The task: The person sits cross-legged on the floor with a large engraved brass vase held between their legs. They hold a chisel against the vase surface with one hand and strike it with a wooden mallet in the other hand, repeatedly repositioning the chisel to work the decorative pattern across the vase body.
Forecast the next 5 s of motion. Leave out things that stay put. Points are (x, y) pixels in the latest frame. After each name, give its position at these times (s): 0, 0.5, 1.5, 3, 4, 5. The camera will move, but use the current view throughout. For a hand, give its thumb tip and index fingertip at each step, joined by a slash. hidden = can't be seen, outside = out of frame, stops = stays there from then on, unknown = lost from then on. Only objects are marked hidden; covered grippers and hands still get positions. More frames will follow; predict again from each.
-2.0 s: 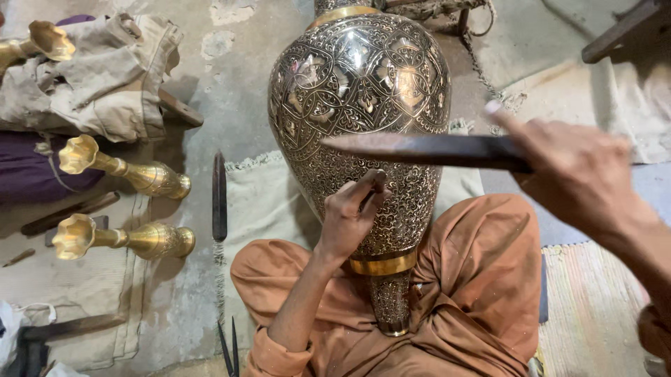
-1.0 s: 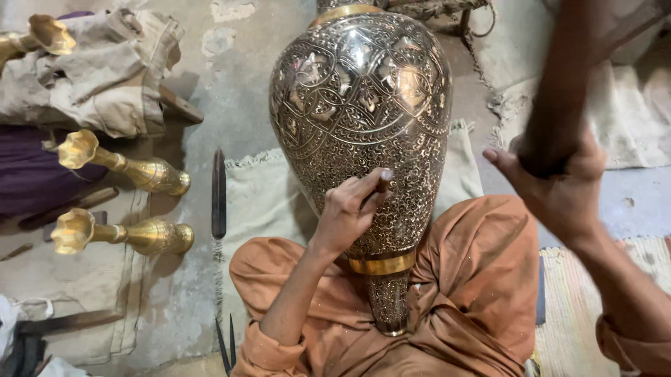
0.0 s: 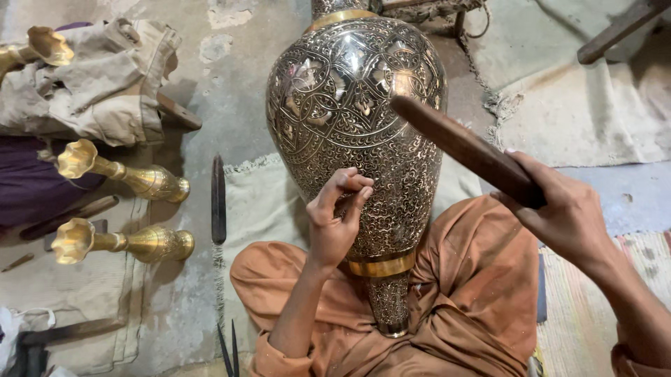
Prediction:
wooden mallet stick: (470, 151) (497, 141) (524, 84) (456, 156) (414, 133) (423, 146)
small metal chisel: (351, 186) (373, 186) (374, 190) (371, 189) (372, 195) (372, 195)
left hand: (369, 190)/(361, 175) (390, 193)/(381, 174) (388, 192)/(378, 179) (387, 184)/(379, 181) (386, 189)/(378, 187) (386, 190)/(377, 185)
right hand: (502, 197)/(516, 151) (529, 203)/(547, 154) (503, 167)/(533, 139) (536, 166)/(498, 141) (506, 164)/(506, 113) (521, 154)/(526, 106)

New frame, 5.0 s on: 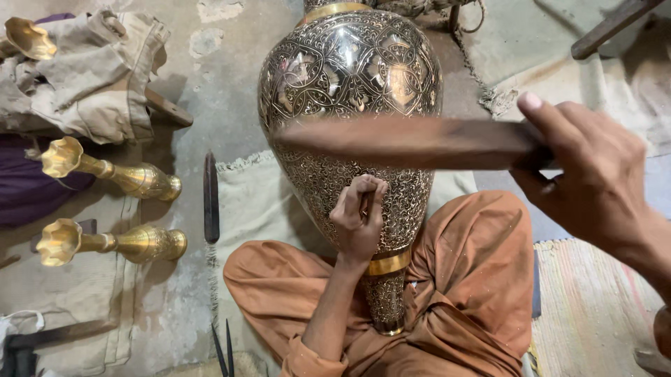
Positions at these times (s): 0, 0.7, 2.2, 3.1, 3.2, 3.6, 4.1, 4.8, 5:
wooden mallet stick: (419, 142) (434, 127) (431, 141) (440, 127) (453, 142) (412, 159) (433, 140) (456, 105) (433, 151)
right hand: (518, 150)/(523, 101) (525, 140)/(529, 98) (509, 160)/(515, 114) (512, 152)/(525, 107) (498, 159)/(487, 131) (505, 157)/(476, 136) (507, 157)/(483, 125) (522, 156)/(532, 112) (517, 163)/(507, 125)

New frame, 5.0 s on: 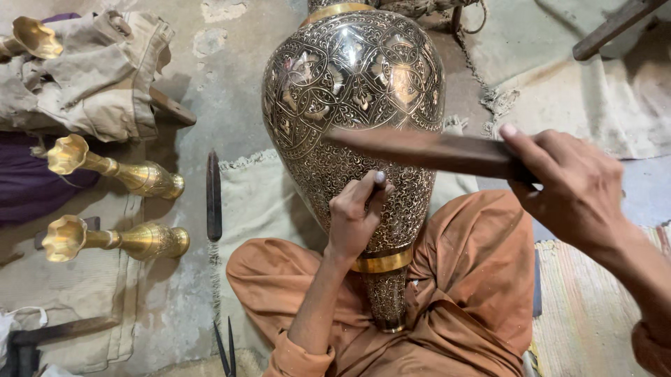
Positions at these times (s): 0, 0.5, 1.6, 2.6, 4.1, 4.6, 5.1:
wooden mallet stick: (435, 151) (449, 132) (430, 157) (462, 141) (436, 132) (419, 149) (443, 115)
small metal chisel: (379, 183) (374, 184) (373, 187) (375, 169) (370, 168) (370, 174) (372, 168)
left hand: (389, 188)/(381, 178) (385, 184)/(379, 178) (390, 184)/(381, 178) (387, 176)/(380, 161) stops
right hand: (518, 163)/(509, 125) (529, 142)/(523, 108) (530, 155)/(507, 133) (555, 145)/(524, 119) (526, 143)/(522, 98) (514, 140)/(481, 119) (521, 141)/(530, 90)

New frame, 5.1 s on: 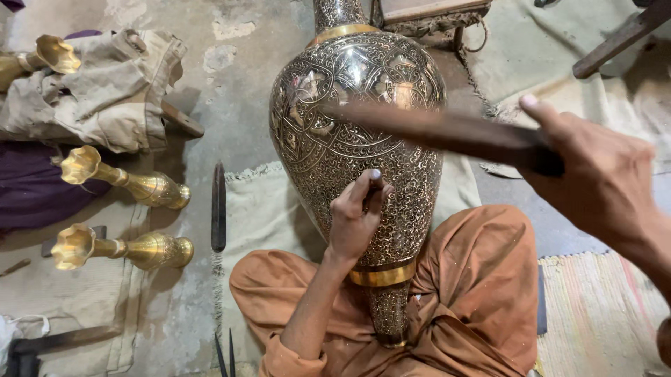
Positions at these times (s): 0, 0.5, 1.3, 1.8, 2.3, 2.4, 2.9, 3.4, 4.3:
wooden mallet stick: (446, 131) (432, 149) (425, 158) (423, 160) (444, 112) (432, 97) (448, 111) (425, 152) (427, 165)
right hand: (522, 157)/(530, 108) (508, 168)/(507, 120) (522, 152)/(488, 130) (529, 154)/(487, 128) (517, 142)/(512, 100) (508, 153)/(512, 116) (511, 150)/(518, 97) (497, 169)/(495, 110) (506, 169)/(486, 136)

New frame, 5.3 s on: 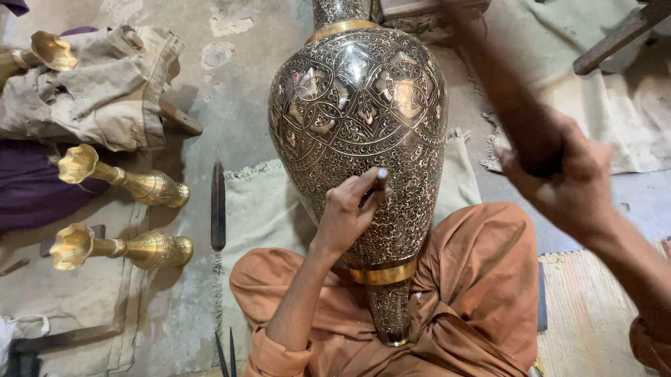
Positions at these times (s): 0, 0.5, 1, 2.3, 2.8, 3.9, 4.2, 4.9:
wooden mallet stick: (503, 89) (442, 148) (462, 142) (491, 105) (437, 156) (487, 147) (487, 149) (432, 164)
left hand: (383, 194)/(382, 168) (383, 190)/(381, 168) (385, 194)/(384, 178) (384, 195)/(383, 168) (385, 190)/(387, 170) (390, 192)/(389, 176) stops
right hand: (510, 151)/(536, 109) (518, 158)/(521, 119) (492, 169)/(494, 128) (510, 162)/(535, 115) (512, 170)/(512, 129) (497, 173)/(507, 130) (496, 174)/(501, 134) (521, 172)/(509, 149)

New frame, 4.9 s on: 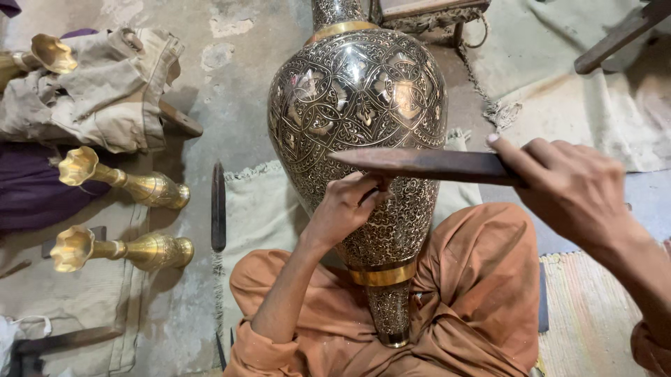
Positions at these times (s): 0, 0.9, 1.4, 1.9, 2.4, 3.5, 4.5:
wooden mallet stick: (432, 164) (440, 167) (497, 107) (440, 175) (493, 144) (541, 170) (534, 97)
right hand: (521, 172)/(509, 149) (510, 175)/(499, 149) (493, 178)/(515, 143) (513, 187)/(504, 160) (517, 182)/(531, 142) (510, 237)/(523, 216) (507, 163)/(547, 129)

